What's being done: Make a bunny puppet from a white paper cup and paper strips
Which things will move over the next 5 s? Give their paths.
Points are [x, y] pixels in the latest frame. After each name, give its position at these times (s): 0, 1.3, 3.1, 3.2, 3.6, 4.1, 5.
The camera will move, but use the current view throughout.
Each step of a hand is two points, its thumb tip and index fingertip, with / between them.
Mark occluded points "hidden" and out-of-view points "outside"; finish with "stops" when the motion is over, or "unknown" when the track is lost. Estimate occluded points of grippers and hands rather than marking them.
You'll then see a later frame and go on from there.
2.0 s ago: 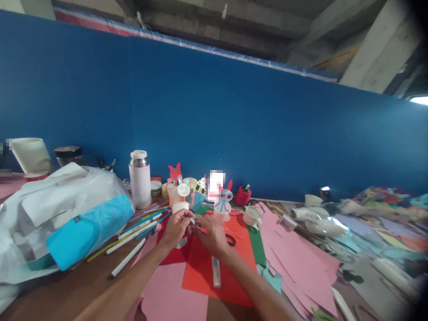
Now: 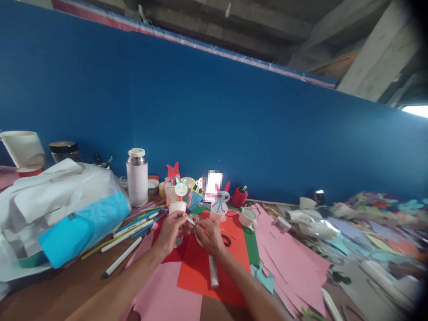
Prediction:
white paper cup bunny puppet with orange straws: [178, 206] [178, 206] [185, 217] [187, 220] [187, 225] [171, 248] [173, 228]
short strip of white tape: [190, 220] [193, 221] [201, 210] [200, 212] hidden hidden hidden
left hand: [188, 217]/[187, 217] [192, 219]/[193, 220] [177, 219]/[178, 199] [179, 222]/[182, 201] [180, 224]/[188, 206] [183, 215]/[188, 222] [185, 211]/[190, 213]
right hand: [197, 226]/[192, 228] [195, 222]/[194, 228] [205, 215]/[202, 218] [204, 216]/[201, 219] [201, 220]/[199, 223] [192, 240]/[192, 242] [198, 219]/[197, 222]

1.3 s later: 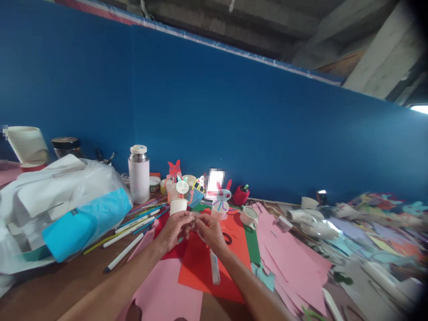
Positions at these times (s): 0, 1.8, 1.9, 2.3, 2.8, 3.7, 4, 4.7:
white paper cup bunny puppet with orange straws: [179, 205] [187, 215] [189, 218] [188, 222] [174, 245] [176, 226] [177, 227] [179, 229]
short strip of white tape: [195, 218] [202, 208] [202, 209] hidden hidden hidden hidden hidden
left hand: [193, 217]/[194, 218] [179, 216]/[180, 196] [180, 219]/[184, 199] [182, 221]/[190, 204] [184, 213]/[190, 220] [187, 208]/[191, 210] [189, 210]/[193, 212] [188, 213]/[194, 217]
right hand: [197, 220]/[195, 225] [206, 213]/[204, 215] [205, 214]/[203, 217] [202, 218]/[201, 221] [194, 237]/[194, 239] [199, 216]/[198, 220] [199, 216]/[197, 218] [196, 218]/[197, 223]

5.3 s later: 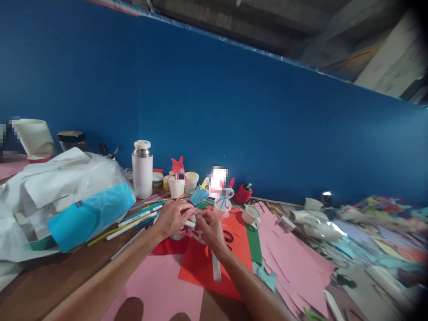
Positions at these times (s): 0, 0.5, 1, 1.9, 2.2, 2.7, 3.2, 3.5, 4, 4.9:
white paper cup bunny puppet with orange straws: [181, 226] [179, 226] [175, 226] [167, 228] [167, 228] [164, 235] [164, 235] [168, 231] stops
left hand: [195, 209]/[195, 215] [193, 208]/[194, 214] [194, 207]/[195, 216] [190, 203]/[188, 211] [189, 203]/[189, 209] [189, 212]/[187, 220] [189, 211]/[187, 217] [188, 200]/[186, 211] [190, 206]/[195, 207] [190, 213]/[193, 212]
right hand: [198, 215]/[199, 221] [198, 215]/[196, 222] [202, 214]/[197, 225] [195, 220]/[192, 221] [195, 220]/[193, 222] [195, 220]/[193, 222] [195, 220]/[194, 221] [196, 219]/[194, 221] [199, 218]/[194, 211] [198, 226]/[189, 219]

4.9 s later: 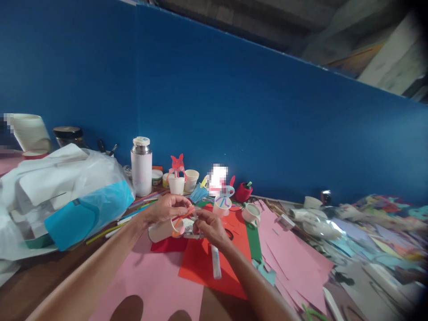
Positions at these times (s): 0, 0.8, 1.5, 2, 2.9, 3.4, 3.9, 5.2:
white paper cup bunny puppet with orange straws: [166, 229] [174, 222] [163, 211] [165, 209] [168, 212] [173, 221] hidden [173, 240]
left hand: [190, 211]/[193, 210] [191, 207]/[193, 209] [194, 210]/[198, 211] [194, 211]/[201, 211] [199, 213]/[203, 212] [202, 219]/[213, 210] unknown
right hand: [199, 224]/[189, 217] [195, 218]/[194, 223] [200, 211]/[194, 215] [208, 208]/[199, 219] [207, 206]/[204, 219] [211, 208]/[210, 216] [213, 206]/[210, 216] [202, 211]/[198, 218]

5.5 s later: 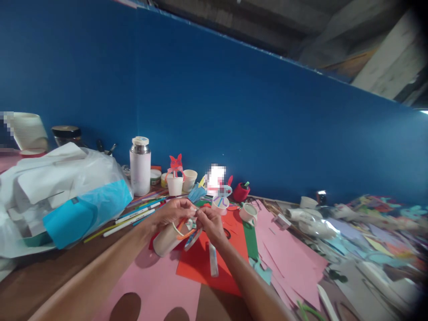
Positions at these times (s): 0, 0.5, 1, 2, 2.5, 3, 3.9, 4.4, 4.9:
white paper cup bunny puppet with orange straws: [169, 238] [167, 237] [167, 236] [167, 234] [162, 221] [160, 218] [163, 215] [165, 218] [174, 226]
left hand: [196, 213]/[195, 212] [196, 213]/[194, 213] [194, 213]/[195, 212] [194, 212]/[193, 213] [193, 209]/[193, 212] [191, 208]/[193, 212] [192, 209]/[196, 212] [193, 211]/[199, 210] [187, 197]/[194, 195]

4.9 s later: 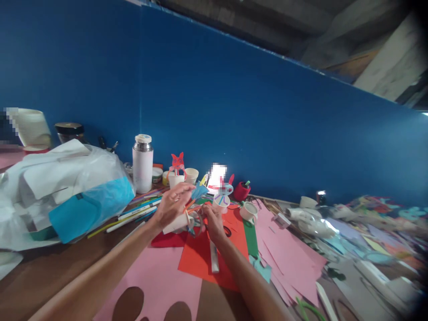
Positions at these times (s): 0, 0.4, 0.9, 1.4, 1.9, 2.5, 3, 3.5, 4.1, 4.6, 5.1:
white paper cup bunny puppet with orange straws: [176, 223] [167, 231] [172, 241] [179, 240] [170, 234] [171, 227] [169, 223] [172, 224] [170, 227] [166, 226] [169, 224]
black-handled scissors: [225, 232] [225, 232] [225, 232] [225, 232] [225, 232] [213, 230] [220, 235] [196, 220] [193, 221] [190, 219] [189, 213]
left hand: [190, 194]/[196, 192] [194, 206]/[196, 210] [194, 208]/[193, 210] [195, 206]/[193, 211] [187, 201]/[186, 205] [184, 198]/[184, 200] [179, 192]/[180, 194] [178, 191]/[177, 194] [181, 195]/[181, 199] [179, 193]/[178, 197] [176, 191]/[178, 193]
right hand: [204, 206]/[202, 215] [197, 209]/[197, 219] [196, 207]/[195, 216] [196, 207]/[195, 215] [201, 213]/[200, 218] [213, 232]/[214, 227] [219, 227]/[216, 226] [201, 219]/[199, 221] [198, 218]/[195, 221] [196, 214]/[190, 222] [199, 210]/[186, 215]

